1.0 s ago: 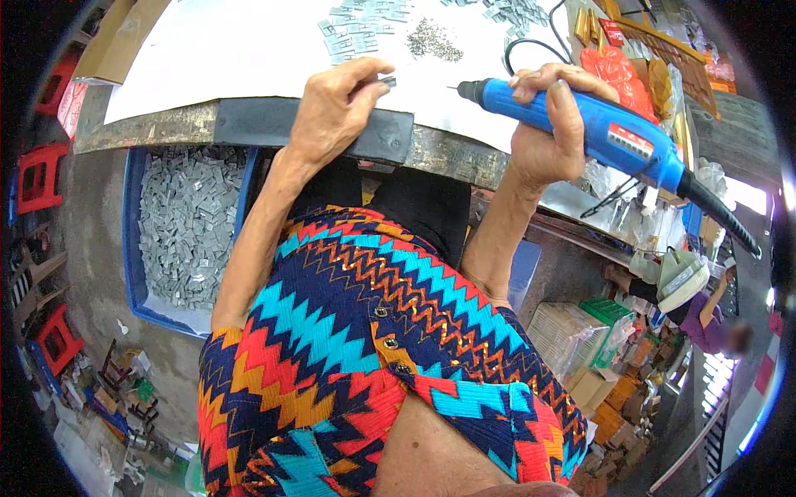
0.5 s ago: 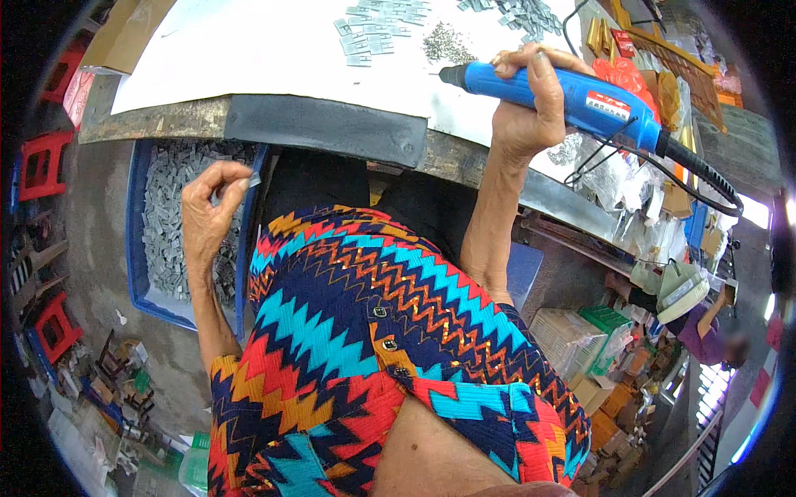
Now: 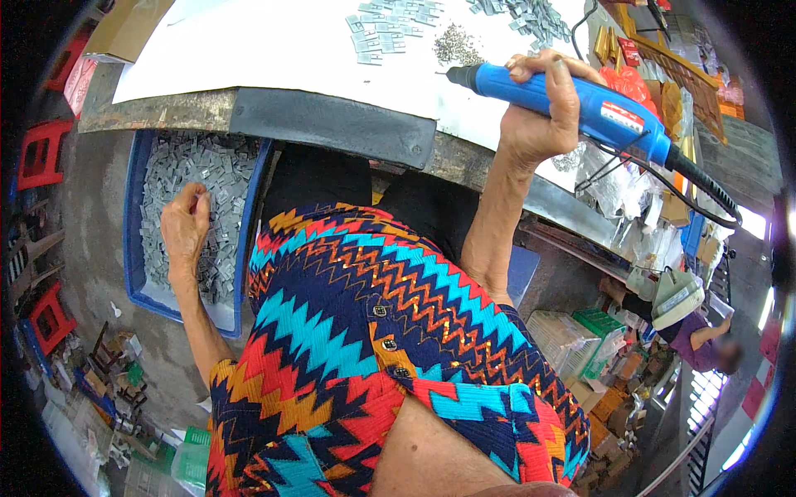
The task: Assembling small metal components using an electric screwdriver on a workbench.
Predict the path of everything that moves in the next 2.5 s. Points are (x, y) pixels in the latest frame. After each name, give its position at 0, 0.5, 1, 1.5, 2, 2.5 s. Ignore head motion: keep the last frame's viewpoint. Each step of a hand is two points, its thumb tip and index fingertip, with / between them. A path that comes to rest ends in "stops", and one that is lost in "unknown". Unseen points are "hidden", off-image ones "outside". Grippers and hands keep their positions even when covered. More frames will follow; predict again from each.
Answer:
blue electric screwdriver: (580, 106) (582, 133) (579, 135) (580, 138) (578, 137) (573, 137)
left hand: (204, 197)/(203, 193) (419, 100)/(418, 75) (421, 93)/(416, 83) (424, 95)/(418, 90) stops
right hand: (554, 67)/(567, 58) (618, 130)/(609, 97) (607, 125)/(613, 100) (609, 128)/(613, 105) (601, 121)/(608, 101) (598, 122)/(595, 93)

